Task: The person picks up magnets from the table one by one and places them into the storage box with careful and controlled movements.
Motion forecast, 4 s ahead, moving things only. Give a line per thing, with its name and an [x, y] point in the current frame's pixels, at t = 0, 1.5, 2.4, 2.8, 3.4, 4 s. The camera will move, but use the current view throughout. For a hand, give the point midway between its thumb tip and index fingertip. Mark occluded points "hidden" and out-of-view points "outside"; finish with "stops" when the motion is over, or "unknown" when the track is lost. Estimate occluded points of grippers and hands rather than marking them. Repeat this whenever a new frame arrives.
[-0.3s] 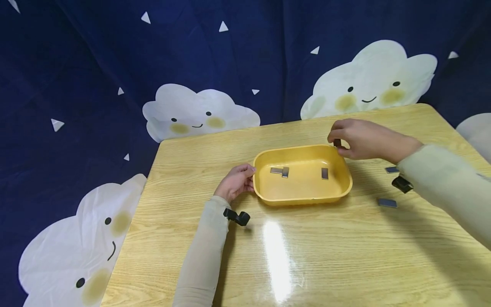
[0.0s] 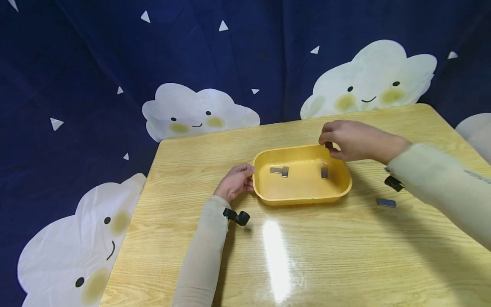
small flat rectangular metal magnet: [328, 145] [302, 176] [301, 181] hidden hidden [306, 186]
right hand: [329, 149] [304, 177] [304, 182] [304, 184] [305, 184] [307, 175]

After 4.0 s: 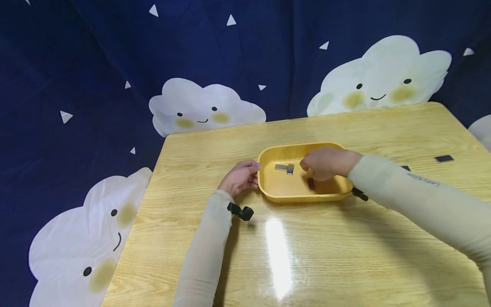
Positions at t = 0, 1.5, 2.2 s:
right hand: [313, 173] [330, 148] [347, 131]

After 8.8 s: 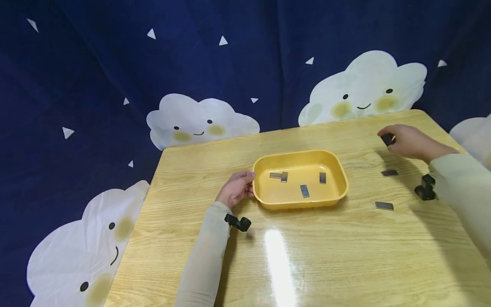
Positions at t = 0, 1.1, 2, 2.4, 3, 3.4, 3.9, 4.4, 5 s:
small flat rectangular metal magnet: [388, 139] [340, 137] [329, 140] [324, 144] [315, 151] [310, 155] [304, 160] [305, 164] [308, 166]
right hand: [386, 140] [340, 139] [329, 142] [325, 145] [316, 152] [311, 155] [306, 162] [306, 167] [309, 171]

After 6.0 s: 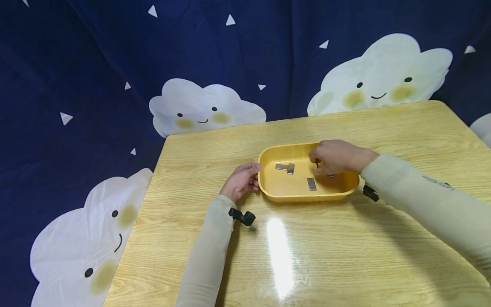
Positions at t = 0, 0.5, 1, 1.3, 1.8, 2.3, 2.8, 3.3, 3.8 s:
right hand: [319, 170] [320, 169] [320, 166] [321, 165] [325, 164] [325, 153] [337, 146] [357, 142] [391, 135]

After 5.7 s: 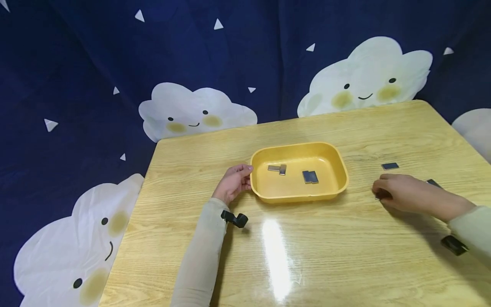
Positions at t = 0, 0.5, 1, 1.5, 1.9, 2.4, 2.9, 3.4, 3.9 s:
small flat rectangular metal magnet: [381, 197] [380, 195] [378, 191] [378, 186] [377, 183] [372, 175] [362, 170] [361, 165] [358, 158]
right hand: [379, 198] [380, 198] [374, 193] [373, 189] [373, 186] [373, 177] [363, 171] [362, 166] [359, 159]

